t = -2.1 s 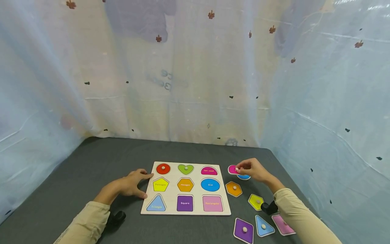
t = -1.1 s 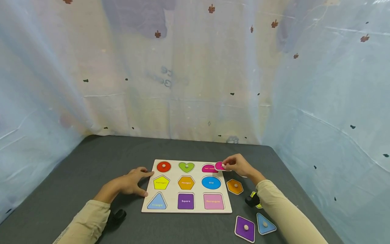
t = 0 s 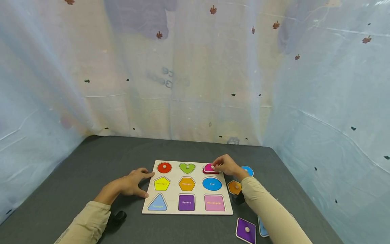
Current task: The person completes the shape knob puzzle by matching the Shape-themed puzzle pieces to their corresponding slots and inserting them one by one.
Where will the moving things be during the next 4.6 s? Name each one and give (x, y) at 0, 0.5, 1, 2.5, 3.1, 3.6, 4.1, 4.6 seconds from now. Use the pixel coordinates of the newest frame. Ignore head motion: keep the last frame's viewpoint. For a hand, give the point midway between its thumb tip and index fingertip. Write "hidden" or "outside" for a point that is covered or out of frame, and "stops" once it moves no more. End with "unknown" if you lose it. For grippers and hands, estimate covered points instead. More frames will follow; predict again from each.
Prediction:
right hand: (210, 168) (209, 169) (209, 170) (213, 170) (219, 171) (224, 172) (231, 176) (240, 181)

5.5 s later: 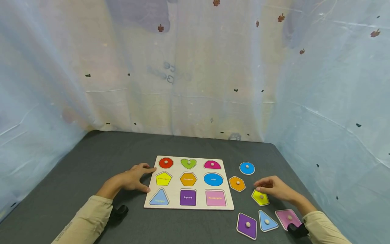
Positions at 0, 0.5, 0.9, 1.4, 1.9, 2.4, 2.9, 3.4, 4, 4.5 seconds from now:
yellow pentagon puzzle piece: (260, 198) (261, 198) (261, 197) (260, 197) (256, 193) (249, 190) (237, 185) (223, 184) (212, 179) (205, 177)
right hand: (254, 189) (259, 196) (260, 198) (259, 197) (256, 193) (248, 190) (236, 186) (222, 184) (210, 180) (203, 178)

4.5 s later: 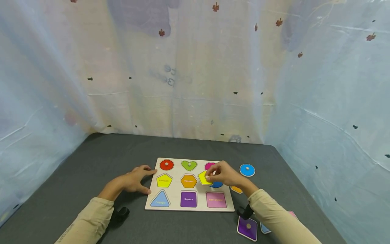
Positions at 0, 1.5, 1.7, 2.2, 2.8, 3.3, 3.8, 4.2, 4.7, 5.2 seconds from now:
yellow pentagon puzzle piece: (206, 178) (184, 175) (182, 174) (175, 175) (166, 178) stops
right hand: (203, 180) (182, 176) (179, 176) (172, 177) (163, 179) (161, 180) (161, 181) (161, 181) (160, 182) (161, 178)

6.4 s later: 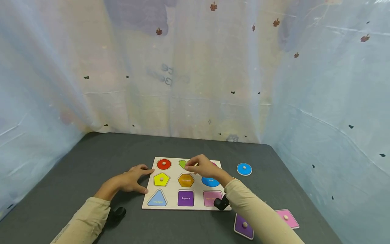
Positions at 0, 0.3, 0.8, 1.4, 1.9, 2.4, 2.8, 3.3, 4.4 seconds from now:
right hand: (182, 170) (190, 170) (204, 173) (215, 174) (223, 176) (231, 178) (231, 181) (232, 183) (232, 184)

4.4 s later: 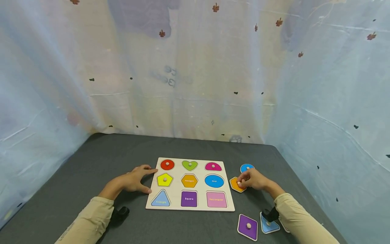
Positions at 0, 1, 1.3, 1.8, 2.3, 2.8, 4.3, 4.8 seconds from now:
orange hexagon puzzle piece: (238, 184) (229, 179) (224, 178) (216, 177) (206, 177) (196, 178) (189, 180) (189, 180)
right hand: (236, 185) (226, 179) (222, 179) (213, 178) (203, 177) (194, 179) (187, 181) (186, 182)

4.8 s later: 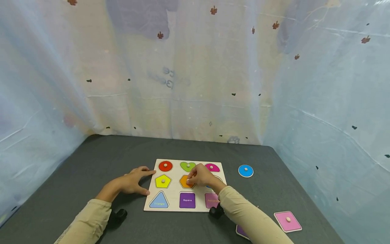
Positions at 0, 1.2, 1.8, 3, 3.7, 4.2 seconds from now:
right hand: (185, 183) (187, 180) (195, 173) (216, 170) (224, 171) (232, 169)

